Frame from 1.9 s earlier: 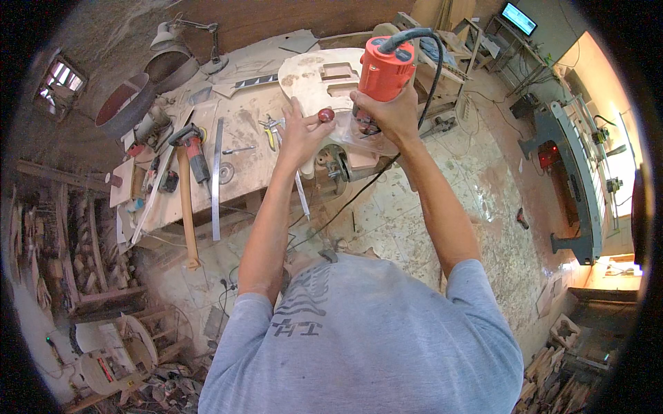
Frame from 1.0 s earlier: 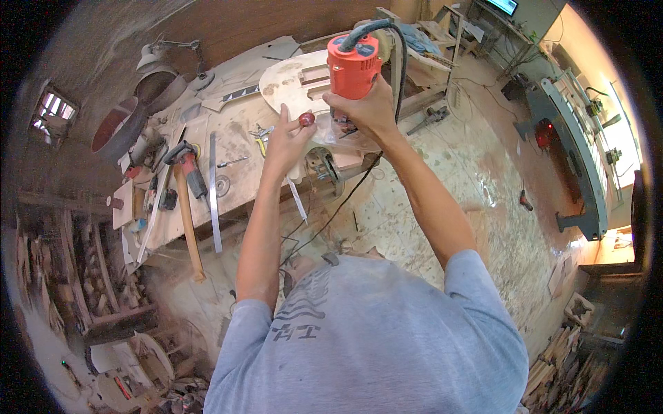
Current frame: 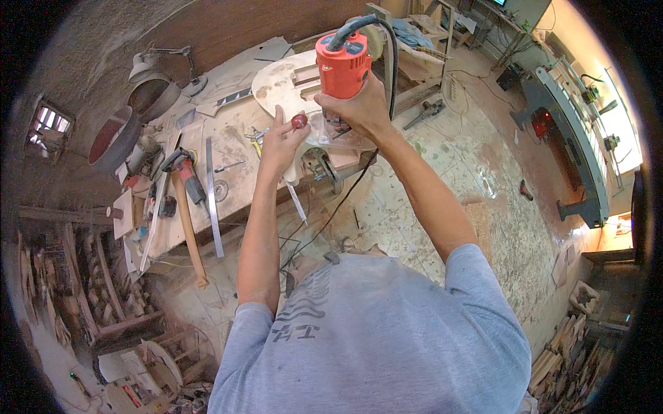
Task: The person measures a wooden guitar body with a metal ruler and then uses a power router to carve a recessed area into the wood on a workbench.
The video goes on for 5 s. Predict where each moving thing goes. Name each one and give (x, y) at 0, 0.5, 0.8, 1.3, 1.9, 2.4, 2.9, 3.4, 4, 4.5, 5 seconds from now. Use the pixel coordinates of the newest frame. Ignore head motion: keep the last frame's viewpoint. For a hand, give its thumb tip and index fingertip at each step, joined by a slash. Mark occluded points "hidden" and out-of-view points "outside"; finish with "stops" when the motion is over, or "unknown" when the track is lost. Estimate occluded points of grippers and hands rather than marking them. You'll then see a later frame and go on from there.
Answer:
orange power router with clear base and red knob: (341, 80) (345, 78) (347, 78) (351, 78) (352, 81) (360, 87) (365, 94) (370, 98) (374, 102) (371, 99) (364, 89)
left hand: (308, 128)/(304, 115) (312, 125)/(307, 116) (312, 126)/(308, 117) (313, 126)/(309, 118) (313, 130)/(309, 118) (317, 135)/(315, 123) (320, 141)/(318, 129) (323, 146)/(319, 134) (324, 150)/(321, 136) (324, 147)/(320, 134) (319, 135)/(315, 125)
right hand: (317, 98)/(338, 63) (320, 98)/(342, 63) (322, 96)/(343, 64) (328, 94)/(344, 69) (327, 97)/(344, 74) (329, 108)/(351, 76) (333, 115)/(355, 81) (336, 121)/(357, 91) (338, 123)/(361, 91) (338, 120)/(357, 87) (333, 109)/(354, 79)

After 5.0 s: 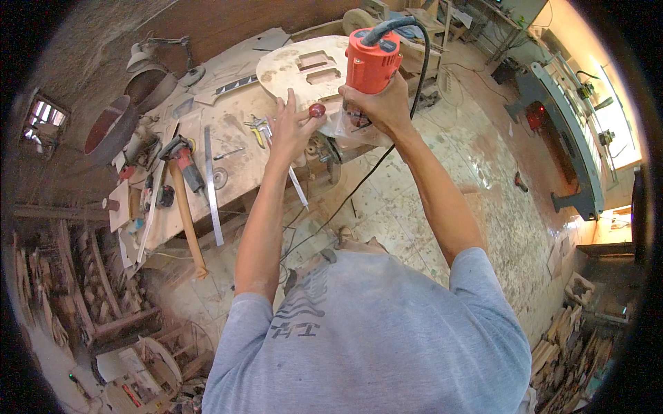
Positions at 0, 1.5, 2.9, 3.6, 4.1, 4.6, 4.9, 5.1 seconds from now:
orange power router with clear base and red knob: (370, 75) (359, 63) (365, 68) (390, 89) (388, 85) (373, 68) (370, 65) (366, 65)
left hand: (323, 119)/(319, 110) (318, 108)/(313, 98) (320, 114)/(317, 104) (331, 132)/(329, 123) (330, 129)/(329, 119) (322, 112)/(320, 102) stops
right hand: (342, 91)/(361, 64) (332, 78)/(356, 48) (335, 85)/(360, 52) (353, 104)/(375, 76) (352, 100)/(372, 73) (339, 84)/(363, 56) (336, 82)/(356, 57) (334, 81)/(354, 57)

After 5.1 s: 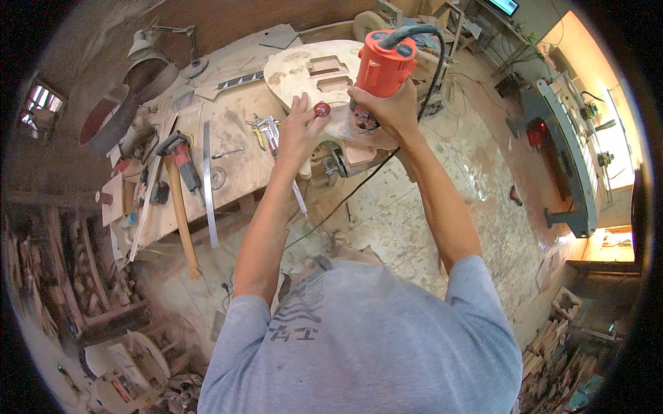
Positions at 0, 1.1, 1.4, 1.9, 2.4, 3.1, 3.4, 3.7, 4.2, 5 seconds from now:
orange power router with clear base and red knob: (381, 77) (371, 75) (372, 75) (370, 75) (369, 75) (369, 74) (371, 77) (375, 85) (398, 105) (396, 86)
left hand: (327, 118)/(325, 107) (323, 118)/(322, 107) (326, 117)/(323, 106) (324, 117)/(323, 106) (324, 116)/(322, 106) (324, 115)/(322, 105) (326, 117)/(323, 106) (327, 127)/(326, 114) (334, 142)/(334, 129) (333, 126)/(327, 113)
right hand: (348, 92)/(370, 67) (347, 90)/(368, 64) (346, 92)/(371, 62) (347, 90)/(371, 63) (346, 91)/(371, 63) (345, 90)/(373, 60) (348, 90)/(373, 64) (351, 99)/(376, 72) (366, 120)/(389, 87) (361, 101)/(381, 70)

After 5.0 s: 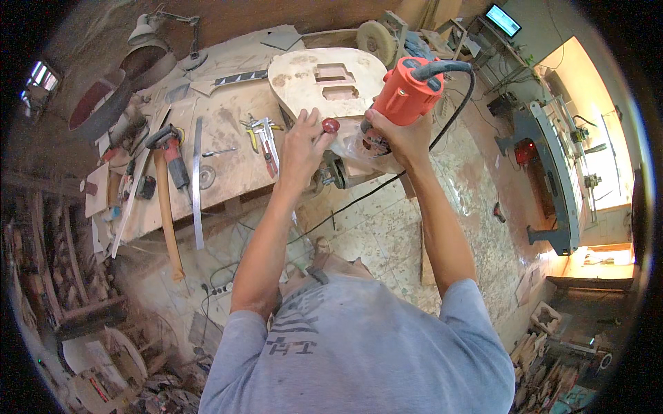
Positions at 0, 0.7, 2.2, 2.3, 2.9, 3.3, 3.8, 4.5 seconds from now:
orange power router with clear base and red knob: (403, 101) (400, 95) (397, 92) (398, 92) (401, 94) (399, 94) stops
right hand: (369, 114)/(391, 84) (365, 108)/(386, 74) (360, 106)/(382, 82) (361, 107)/(383, 79) (365, 108)/(386, 73) (362, 107)/(381, 80) (354, 107)/(378, 78) (361, 108)/(382, 77)

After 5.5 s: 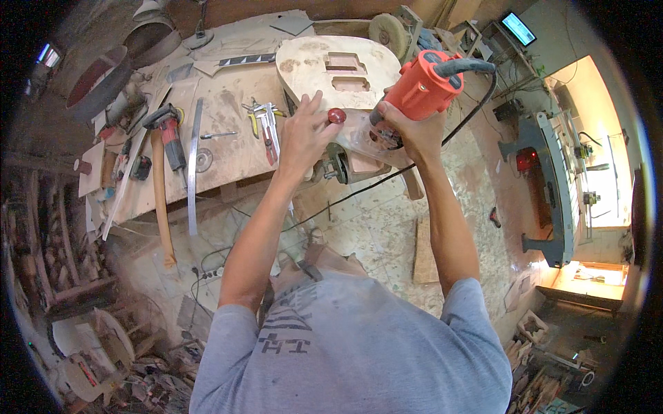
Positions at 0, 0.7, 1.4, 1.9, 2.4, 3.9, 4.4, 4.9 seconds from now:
orange power router with clear base and red knob: (417, 95) (426, 114) (433, 128) (432, 125) (423, 104) (371, 74) (362, 73) (361, 73)
left hand: (339, 126)/(336, 109) (340, 138)/(341, 122) (341, 151)/(346, 133) (341, 149)/(347, 130) (342, 129)/(342, 114) (311, 122)/(301, 111) stops
right hand: (379, 107)/(406, 71) (385, 123)/(411, 91) (389, 139)/(418, 106) (388, 136)/(417, 103) (384, 114)/(409, 82) (345, 96)/(363, 68) (337, 98)/(357, 68) (337, 97)/(356, 66)

